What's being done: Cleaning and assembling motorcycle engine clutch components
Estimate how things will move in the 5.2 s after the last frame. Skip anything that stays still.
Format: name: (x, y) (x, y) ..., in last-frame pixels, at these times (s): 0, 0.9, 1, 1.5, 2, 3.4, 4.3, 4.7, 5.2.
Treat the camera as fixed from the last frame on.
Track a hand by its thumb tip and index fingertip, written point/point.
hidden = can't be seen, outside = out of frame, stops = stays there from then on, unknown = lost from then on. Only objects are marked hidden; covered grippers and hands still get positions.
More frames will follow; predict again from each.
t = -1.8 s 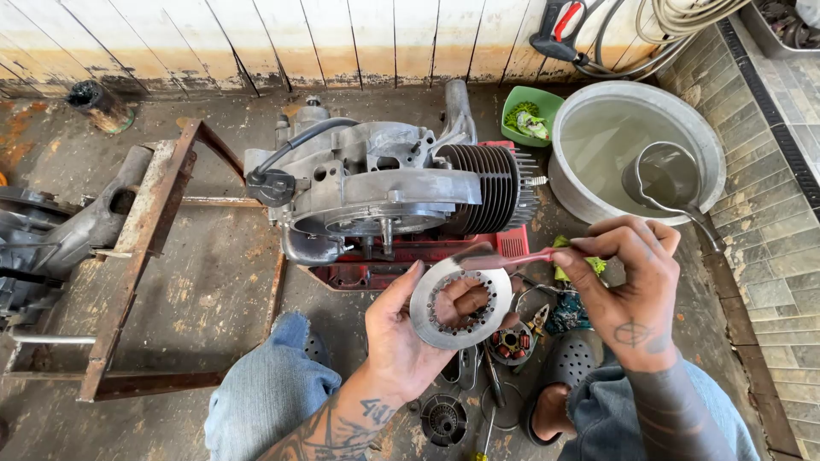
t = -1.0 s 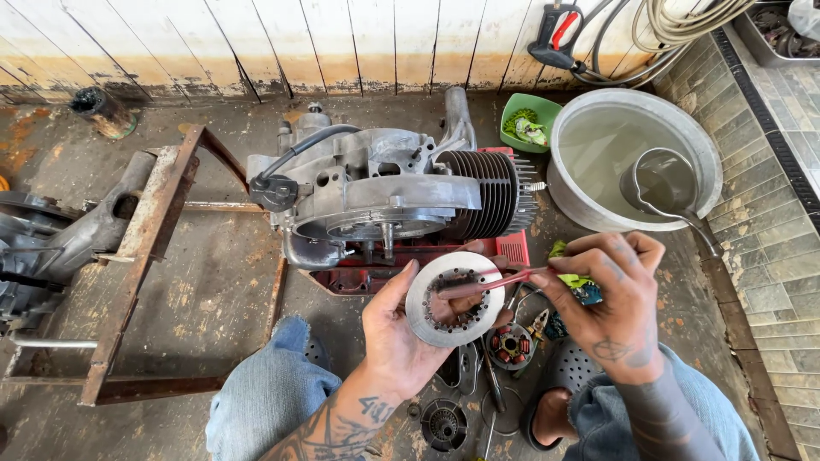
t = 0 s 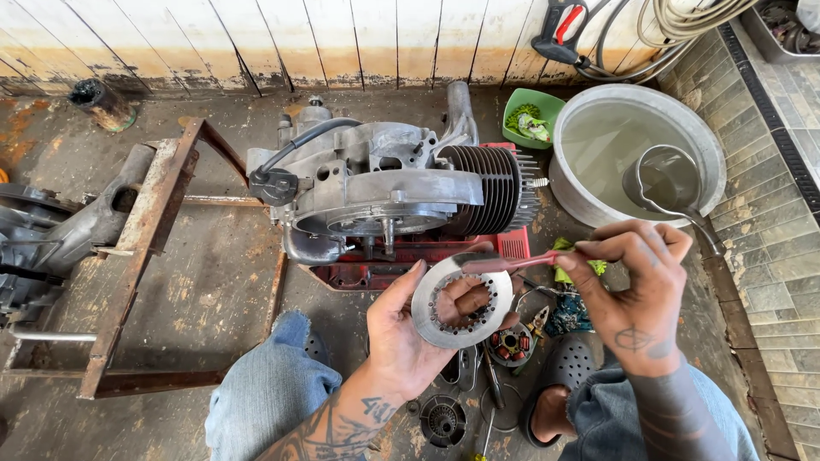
small red-handled brush: (515, 262) (491, 286) (504, 271) (474, 301) (501, 274) (482, 294) (483, 293) (475, 299) (496, 276)
left hand: (414, 264)/(468, 264) (413, 266)/(486, 260) (419, 264)/(487, 248) (413, 263)/(470, 259) (415, 262)/(481, 261) (404, 260)/(475, 253) (406, 258)/(474, 243) (406, 260)/(472, 251) (410, 259)/(480, 249)
right hand: (556, 262)/(583, 263) (527, 283)/(552, 273) (542, 270)/(569, 266) (509, 298)/(532, 289) (536, 274)/(563, 269) (518, 289)/(541, 280) (528, 287)/(547, 281) (510, 297)/(534, 288) (538, 275)/(560, 273)

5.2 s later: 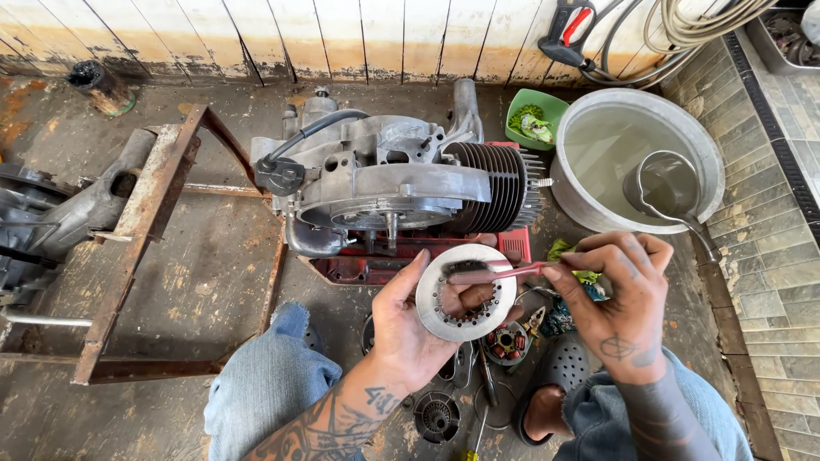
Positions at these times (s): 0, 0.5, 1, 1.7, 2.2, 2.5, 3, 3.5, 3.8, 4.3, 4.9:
small red-handled brush: (504, 273) (480, 292) (505, 267) (502, 272) (481, 291) (475, 295) (507, 268) (483, 289) (498, 275) (486, 287) (475, 297)
right hand: (545, 273)/(568, 271) (512, 293)/(539, 282) (546, 269)/(571, 270) (540, 272)/(568, 268) (514, 290)/(535, 279) (514, 293)/(533, 281) (546, 268)/(570, 265) (519, 287)/(542, 279) (535, 275)/(561, 270) (522, 286)/(545, 276) (511, 295)/(533, 287)

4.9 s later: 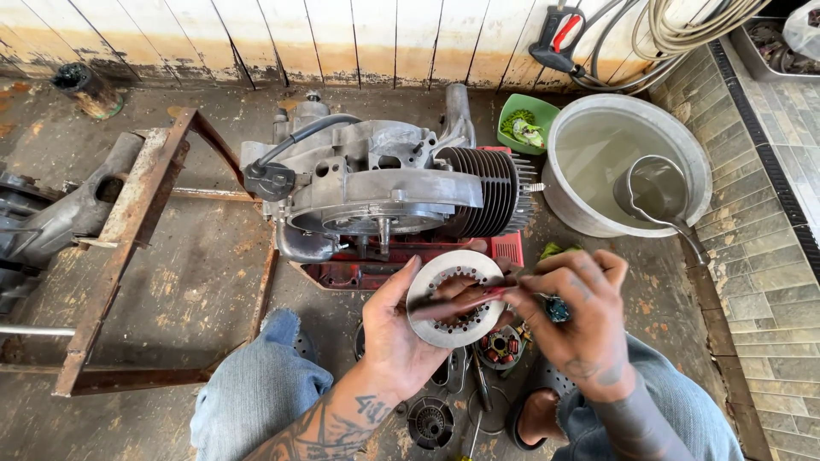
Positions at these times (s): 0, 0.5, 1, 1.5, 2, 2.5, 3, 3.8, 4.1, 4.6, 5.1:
round steel clutch plate: (456, 298) (456, 299) (457, 298) (456, 299) (456, 297) (450, 292) (442, 286) (432, 277) stops
small red-handled brush: (466, 302) (492, 276) (484, 284) (479, 294) (473, 316) (473, 320) (469, 316) (476, 306) (486, 299) (494, 290) (479, 306)
left hand: (410, 260)/(471, 250) (409, 259)/(477, 253) (409, 258)/(480, 258) (412, 259)/(477, 247) (409, 261)/(473, 252) (404, 257)/(473, 244) (395, 250)/(461, 233) (379, 243)/(444, 222) stops
right hand: (502, 300)/(524, 292) (530, 278)/(555, 273) (519, 286)/(541, 280) (515, 294)/(534, 284) (509, 309)/(524, 295) (508, 312)/(525, 300) (503, 309)/(516, 296) (509, 304)/(530, 292) (519, 297)/(539, 285) (530, 290)/(550, 280) (513, 302)/(534, 293)

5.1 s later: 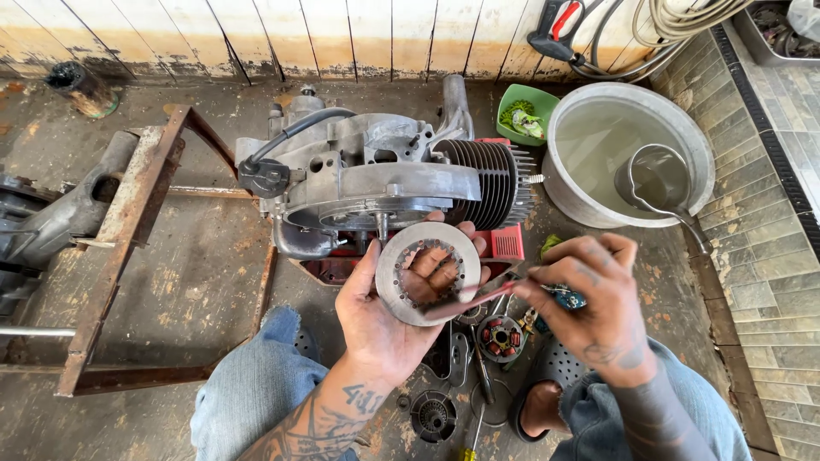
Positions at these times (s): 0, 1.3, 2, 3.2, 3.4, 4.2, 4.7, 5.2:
round steel clutch plate: (428, 274) (430, 274) (431, 276) (436, 280) (441, 282) (445, 284) (448, 288) (452, 292)
small red-handled brush: (477, 301) (485, 282) (501, 269) (490, 278) (512, 261) (516, 255) (516, 254) (502, 268)
left hand: (371, 239)/(436, 215) (379, 240)/(441, 216) (382, 244)/(442, 218) (387, 247)/(450, 222) (393, 245)/(457, 223) (396, 248)/(459, 223) (399, 252)/(465, 234) (406, 255)/(473, 248)
right hand: (511, 296)/(533, 286) (523, 279)/(545, 272) (538, 269)/(562, 265) (528, 274)/(551, 271) (550, 263)/(577, 259) (555, 257)/(582, 257) (554, 258)/(582, 257) (541, 267)/(566, 264)

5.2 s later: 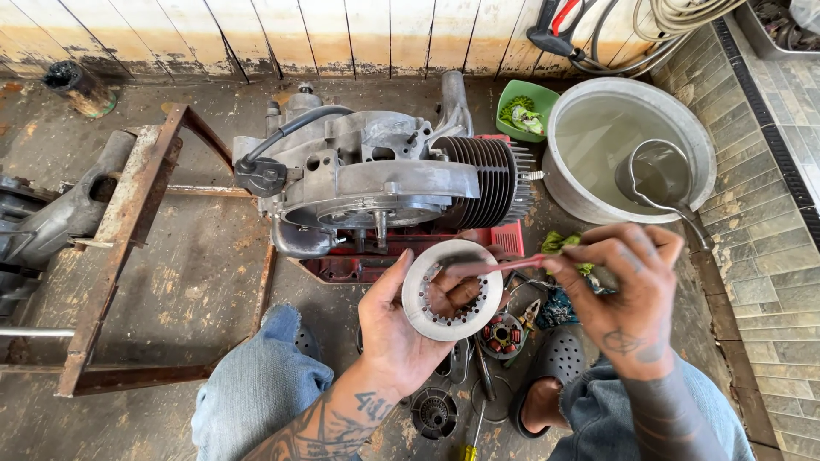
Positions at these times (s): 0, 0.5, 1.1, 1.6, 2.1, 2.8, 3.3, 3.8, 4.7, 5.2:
small red-handled brush: (502, 266) (492, 271) (488, 274) (497, 265) (497, 265) (504, 258) (499, 263) (479, 276) (490, 273) (516, 254)
right hand: (542, 265)/(568, 261) (531, 271)/(558, 266) (527, 272)/(553, 267) (534, 266)/(559, 263) (536, 267)/(564, 262) (543, 261)/(568, 261) (536, 266)/(559, 263) (520, 275)/(543, 271) (531, 273)/(554, 269) (554, 256)/(580, 257)

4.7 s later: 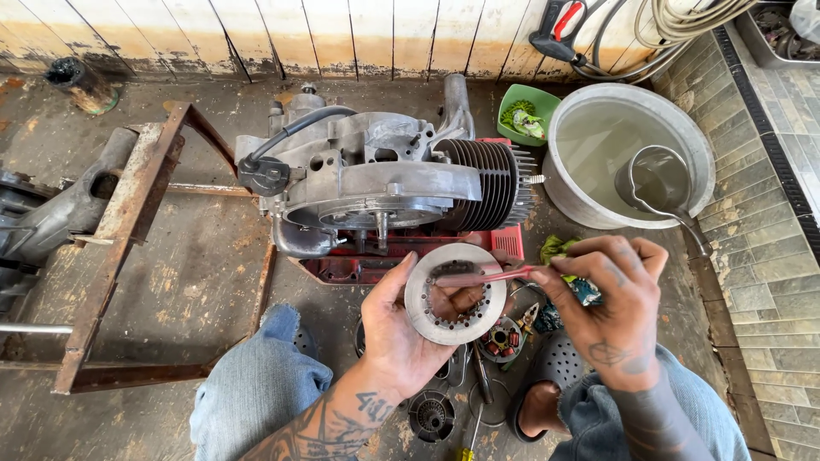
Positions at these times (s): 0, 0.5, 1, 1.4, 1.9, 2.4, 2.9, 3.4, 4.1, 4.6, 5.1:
round steel clutch plate: (456, 293) (456, 294) (455, 291) (454, 292) (453, 290) (450, 288) (439, 279) (432, 272) stops
small red-handled brush: (491, 277) (517, 258) (512, 265) (520, 259) (524, 259) (516, 272) (501, 287) (504, 282) (511, 275) (471, 310) (520, 269)
left hand: (407, 256)/(474, 243) (406, 257)/(464, 246) (408, 253)/(478, 239) (409, 255)/(474, 240) (405, 254)/(469, 240) (401, 253)/(470, 236) (387, 245)/(455, 222) (376, 236)/(449, 210) (370, 237)/(442, 210) (374, 235)/(441, 210) (377, 237)/(446, 212)
right hand: (532, 277)/(555, 274) (555, 261)/(581, 263) (552, 267)/(578, 265) (558, 263)/(585, 264) (563, 261)/(590, 262) (556, 270)/(584, 270) (541, 283)/(561, 277) (545, 279)/(566, 273) (550, 273)/(575, 271) (514, 306)/(530, 296) (556, 271)/(582, 268)

